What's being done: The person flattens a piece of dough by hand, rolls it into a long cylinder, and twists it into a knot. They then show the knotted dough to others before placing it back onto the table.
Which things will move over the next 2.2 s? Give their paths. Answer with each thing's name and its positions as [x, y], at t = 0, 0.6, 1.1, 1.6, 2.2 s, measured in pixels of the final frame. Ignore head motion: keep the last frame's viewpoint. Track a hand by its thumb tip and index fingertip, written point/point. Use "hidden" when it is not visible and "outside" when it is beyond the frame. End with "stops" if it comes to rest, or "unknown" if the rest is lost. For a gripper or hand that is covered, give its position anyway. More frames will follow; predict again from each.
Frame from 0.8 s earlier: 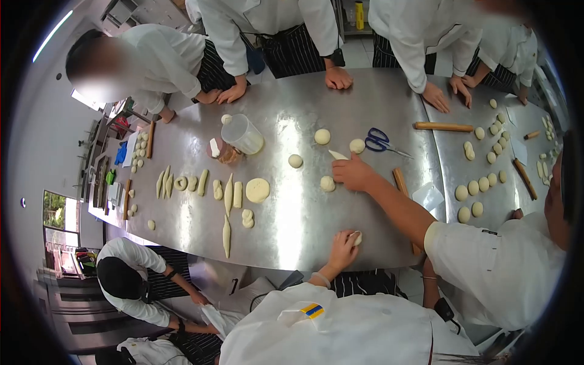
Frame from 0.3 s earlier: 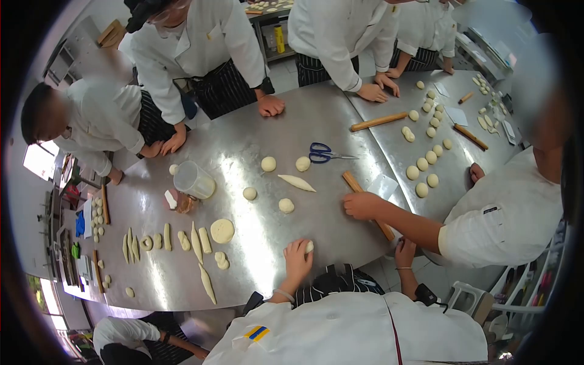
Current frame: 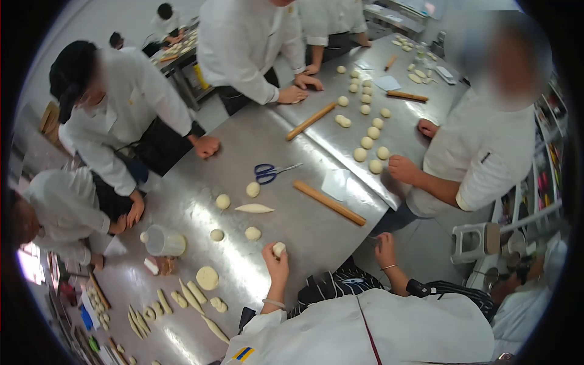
small piece of pale dough: [279, 248] [359, 214] [379, 208] [397, 203] [389, 248]
left hand: [283, 253]/[274, 245] [363, 207]/[359, 189] [375, 165]/[379, 161] [384, 183]/[395, 182] [271, 269]/[273, 263]
right hand: [378, 245]/[379, 238] [361, 204]/[343, 201] [390, 191]/[389, 181] [394, 199]/[397, 191] [387, 235]/[384, 240]

